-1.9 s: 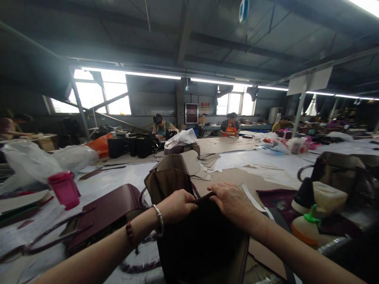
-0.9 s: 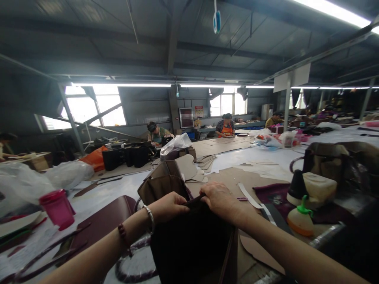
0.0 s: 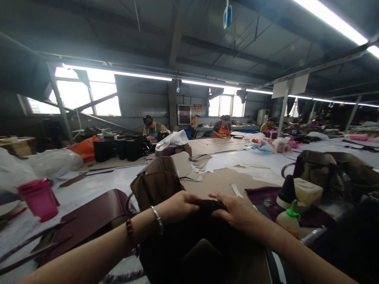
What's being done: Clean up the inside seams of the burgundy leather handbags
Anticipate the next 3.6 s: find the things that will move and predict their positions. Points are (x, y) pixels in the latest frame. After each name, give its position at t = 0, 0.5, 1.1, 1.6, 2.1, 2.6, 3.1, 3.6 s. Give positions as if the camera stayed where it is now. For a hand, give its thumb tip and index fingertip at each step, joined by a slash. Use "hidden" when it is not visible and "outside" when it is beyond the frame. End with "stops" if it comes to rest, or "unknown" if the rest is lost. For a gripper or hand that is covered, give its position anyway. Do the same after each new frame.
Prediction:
burgundy leather handbag with brown lining: (201, 248) (194, 253) (189, 246) (193, 247) (207, 239) (200, 249) (199, 244) (202, 239)
left hand: (202, 212)/(209, 209) (196, 218)/(204, 217) (194, 212)/(199, 214) (201, 215)/(202, 218) unknown
right hand: (216, 212)/(209, 197) (209, 214)/(201, 207) (202, 205)/(204, 210) (204, 207)/(204, 208) (216, 216)/(220, 216) (221, 213)/(224, 219) (221, 215)/(227, 220) (221, 210)/(225, 219)

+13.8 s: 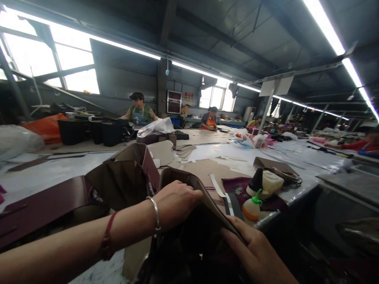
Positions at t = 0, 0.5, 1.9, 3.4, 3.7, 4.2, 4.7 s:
burgundy leather handbag with brown lining: (189, 233) (200, 253) (189, 247) (185, 236) (185, 240) (190, 236) (186, 228)
left hand: (197, 202)/(194, 208) (208, 210)/(201, 211) (209, 206)/(201, 208) (194, 193)/(189, 195) (195, 193)/(191, 195) (195, 191)/(192, 193) (186, 190)/(181, 191)
right hand: (222, 226)/(212, 212) (228, 238)/(217, 226) (224, 236)/(219, 219) (212, 224)/(216, 239) (214, 225)/(209, 226) (200, 200)/(204, 211) (199, 196)/(203, 206)

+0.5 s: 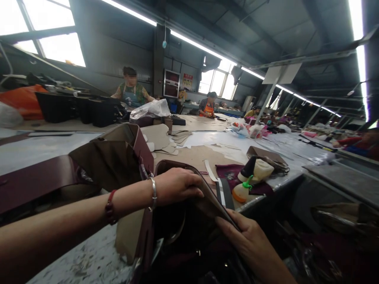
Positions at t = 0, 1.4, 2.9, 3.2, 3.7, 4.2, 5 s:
burgundy leather handbag with brown lining: (189, 233) (179, 227) (176, 217) (176, 220) (181, 216) (177, 209) (175, 207)
left hand: (201, 194)/(193, 194) (202, 190)/(193, 192) (187, 177)/(182, 178) (188, 176)/(184, 178) (188, 175)/(186, 177) (180, 174)/(174, 174) (177, 168)/(175, 172)
right hand: (218, 220)/(209, 208) (214, 218)/(210, 202) (204, 207)/(206, 219) (205, 207)/(201, 208) (193, 184)/(196, 194) (192, 180)/(195, 189) (189, 180)/(183, 176)

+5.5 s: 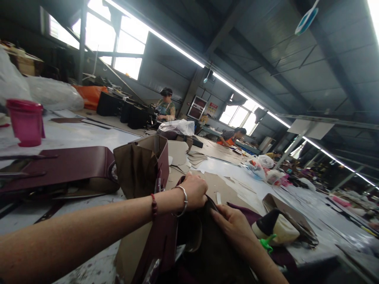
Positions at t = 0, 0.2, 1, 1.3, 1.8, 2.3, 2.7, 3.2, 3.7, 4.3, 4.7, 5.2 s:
burgundy leather handbag with brown lining: (195, 243) (195, 241) (192, 245) (204, 253) (198, 280) (190, 261) (184, 239) (186, 233) (190, 234) (192, 230) stops
left hand: (204, 197)/(201, 200) (204, 197)/(200, 200) (202, 203)/(201, 200) outside/(199, 260) (168, 242)/(178, 226) (177, 221)/(185, 212) (177, 208)/(184, 201) (180, 203)/(183, 202) (184, 204)/(185, 202) (185, 201)/(182, 205) (186, 202)/(179, 212) (187, 205)/(180, 214)
right hand: (213, 210)/(209, 217) (210, 206)/(213, 220) (212, 204)/(213, 218) (218, 207)/(217, 218) (238, 249)/(242, 274) (191, 226)/(190, 226) (198, 210)/(197, 218) (195, 202)/(195, 209) (194, 199)/(196, 208) (207, 199)/(206, 205) (206, 197)/(206, 203) (208, 198)/(210, 189)

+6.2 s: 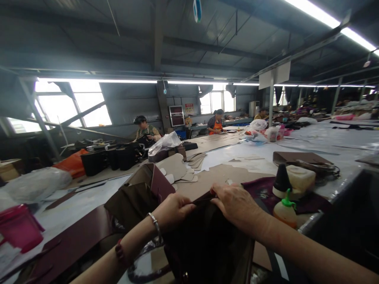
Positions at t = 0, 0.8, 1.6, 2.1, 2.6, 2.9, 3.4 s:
burgundy leather handbag with brown lining: (207, 243) (204, 238) (209, 240) (204, 268) (199, 266) (197, 261) (191, 264)
left hand: (195, 209)/(191, 219) (196, 208)/(193, 219) (207, 204)/(212, 206) (200, 218)/(208, 221) (194, 219)/(202, 218) stops
right hand: (214, 200)/(212, 196) (211, 195)/(208, 194) (216, 205)/(213, 185) (228, 235)/(222, 228) (222, 230)/(227, 234) (220, 222)/(230, 232) (214, 218)/(216, 223)

